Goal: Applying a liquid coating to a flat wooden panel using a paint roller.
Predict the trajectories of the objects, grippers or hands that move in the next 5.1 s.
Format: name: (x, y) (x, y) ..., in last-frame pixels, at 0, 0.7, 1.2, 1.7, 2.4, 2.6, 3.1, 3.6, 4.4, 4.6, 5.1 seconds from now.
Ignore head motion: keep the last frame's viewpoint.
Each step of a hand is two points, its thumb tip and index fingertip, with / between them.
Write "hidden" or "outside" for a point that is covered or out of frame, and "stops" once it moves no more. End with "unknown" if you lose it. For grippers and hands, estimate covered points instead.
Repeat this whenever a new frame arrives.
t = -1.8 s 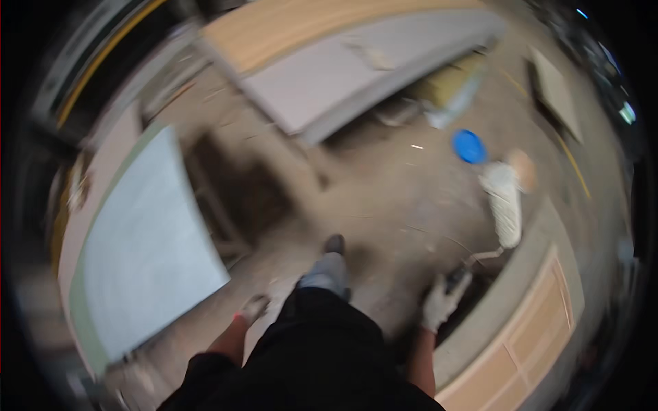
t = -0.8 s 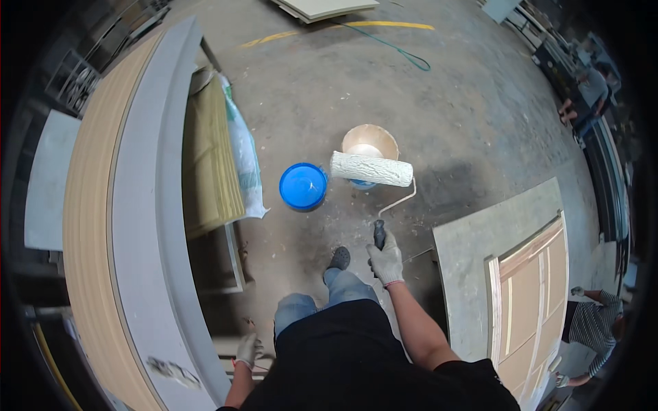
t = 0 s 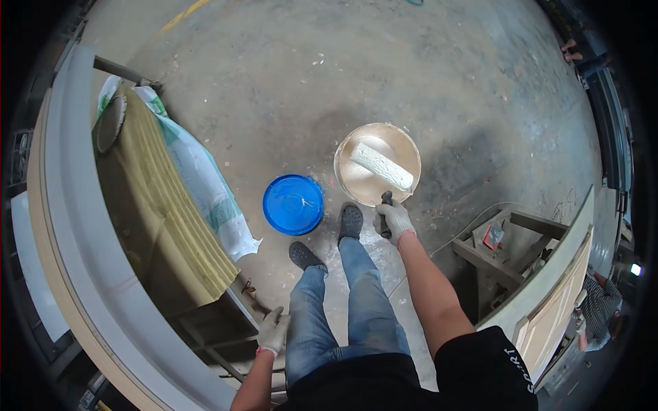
paint roller with black handle: (385, 176) (363, 174) (377, 156) (375, 155) (369, 169) (365, 169) (377, 179) (407, 180) (405, 172) (394, 179) (413, 172)
left hand: (286, 316)/(279, 308) (310, 315)/(301, 309) (311, 312)/(301, 306) (311, 310)/(301, 304) (306, 311)/(298, 305) (307, 310)/(298, 304) (298, 304)/(289, 296) (285, 313)/(279, 311) (285, 327)/(278, 324) (272, 323)/(268, 320) (255, 326)/(253, 323)
right hand: (376, 206)/(380, 203) (370, 203)/(371, 196) (378, 195)/(379, 188) (375, 194)/(376, 181) (378, 209)/(378, 191) (373, 206)/(372, 194) (375, 248)/(388, 226) (376, 273)/(399, 243) (374, 281)/(402, 248) (378, 274)/(397, 245) (413, 268)/(419, 245)

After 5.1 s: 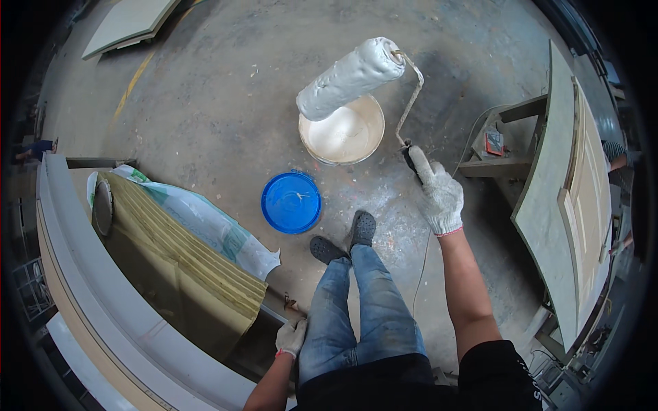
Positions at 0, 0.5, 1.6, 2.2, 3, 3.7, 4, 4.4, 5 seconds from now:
paint roller with black handle: (363, 88) (373, 70) (369, 52) hidden hidden outside outside outside outside
left hand: (303, 321)/(302, 320) (290, 321)/(289, 321) (283, 330)/(284, 330) (260, 277)/(261, 273) (500, 282)/(492, 280) (544, 328)/(541, 322) (540, 336)/(538, 330) (548, 353)/(546, 349) (541, 363)/(540, 361)
right hand: (420, 180)/(410, 151) (416, 173)/(417, 140) (387, 191)/(375, 196) (572, 351)/(559, 360) outside outside outside outside outside

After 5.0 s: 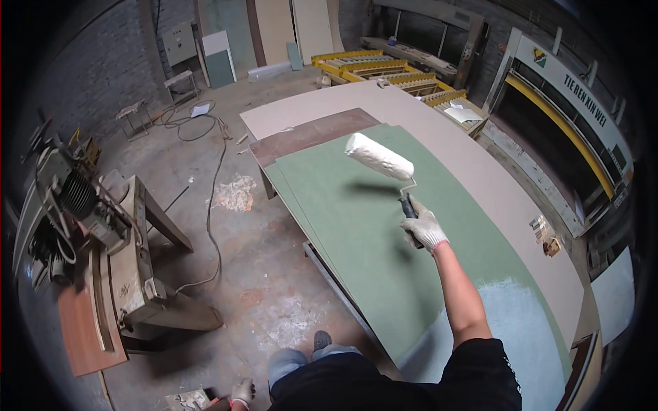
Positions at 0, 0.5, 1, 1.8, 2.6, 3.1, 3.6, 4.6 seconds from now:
paint roller with black handle: (386, 165) (367, 173) (400, 250) (426, 154) (472, 279) (477, 315) (465, 300) (440, 276)
left hand: (246, 376)/(251, 383) (219, 325)/(221, 331) (249, 306)/(249, 311) (253, 307)/(253, 310) (324, 319)/(321, 320) (449, 353)/(448, 357) (447, 332)/(442, 337) (464, 335)/(461, 326)
right hand: (408, 225)/(412, 199) (399, 217)/(396, 198) (438, 310)/(439, 286) (445, 195)/(448, 181) (482, 350)/(492, 325) (439, 372)/(460, 355) (438, 409)/(449, 396) (452, 343)/(451, 340)

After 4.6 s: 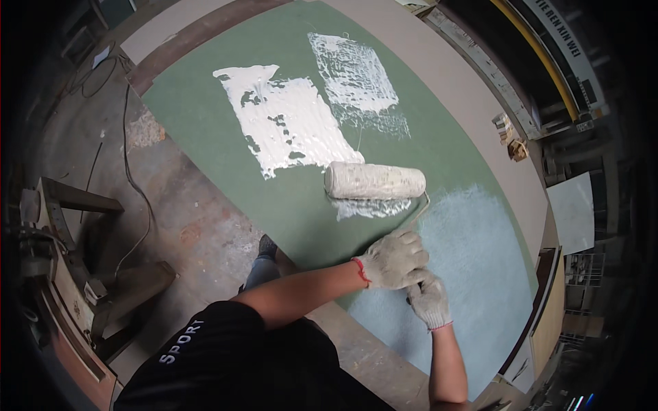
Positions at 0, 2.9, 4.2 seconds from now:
paint roller with black handle: (382, 190) (200, 86) (190, 67)
left hand: (423, 274)/(418, 260) (266, 80)/(267, 96) (241, 52)/(240, 76)
right hand: (408, 279)/(406, 273) (258, 111)/(269, 108) (236, 89)/(245, 85)

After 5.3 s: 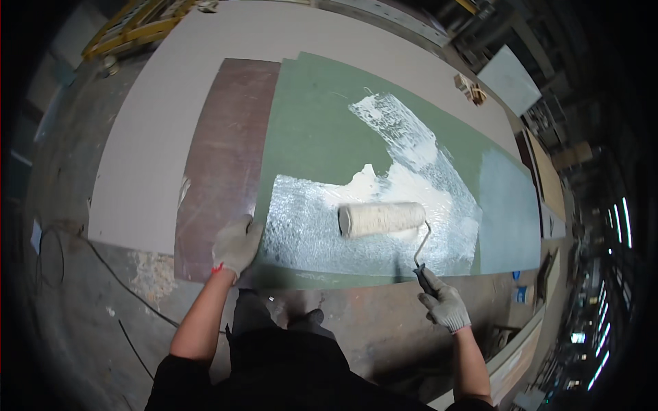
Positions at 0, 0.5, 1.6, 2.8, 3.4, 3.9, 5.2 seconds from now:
paint roller with black handle: (389, 225) (373, 135) (325, 115) (317, 71) (299, 200) (298, 195) (446, 158)
left hand: (259, 225)/(252, 223) (258, 230)/(252, 220) (255, 252)/(256, 251) (230, 245)/(234, 239) (307, 275)/(320, 284) (289, 260)/(292, 256) (410, 147)/(419, 135)
right hand: (422, 296)/(425, 269) (380, 202)/(387, 175) (337, 188)/(347, 157) (335, 119)/(339, 100) (297, 320)/(319, 288) (371, 375)/(375, 367) (341, 365)/(342, 361)

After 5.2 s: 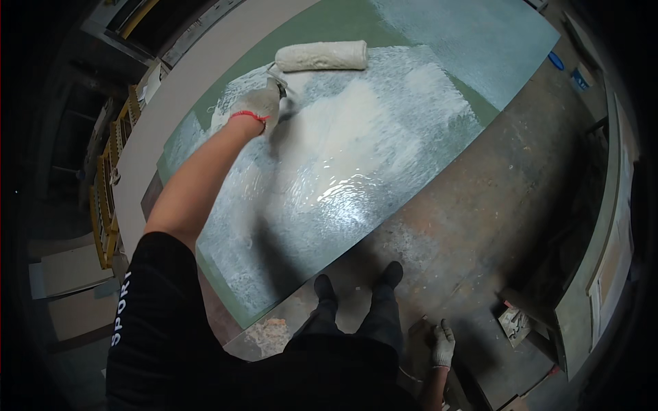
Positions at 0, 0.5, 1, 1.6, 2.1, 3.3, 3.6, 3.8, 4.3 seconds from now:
paint roller with black handle: (314, 61) (262, 210) (357, 55) (287, 213) (361, 113) (304, 172) (334, 41) (339, 7) (354, 136)
left hand: (265, 105)/(267, 84) (206, 263)/(202, 231) (302, 91)/(304, 69) (234, 280)/(230, 244) (310, 154)/(298, 127) (289, 244)/(263, 226) (313, 71)/(296, 75) (335, 29)/(325, 40) (344, 209)/(320, 203)
right hand: (437, 328)/(439, 320) (421, 334)/(423, 326) (436, 319)/(440, 308) (429, 335)/(433, 325) (455, 296)/(457, 289) (451, 264)/(453, 255) (482, 230)/(479, 229) (494, 225)/(492, 224) (484, 238)/(482, 230)

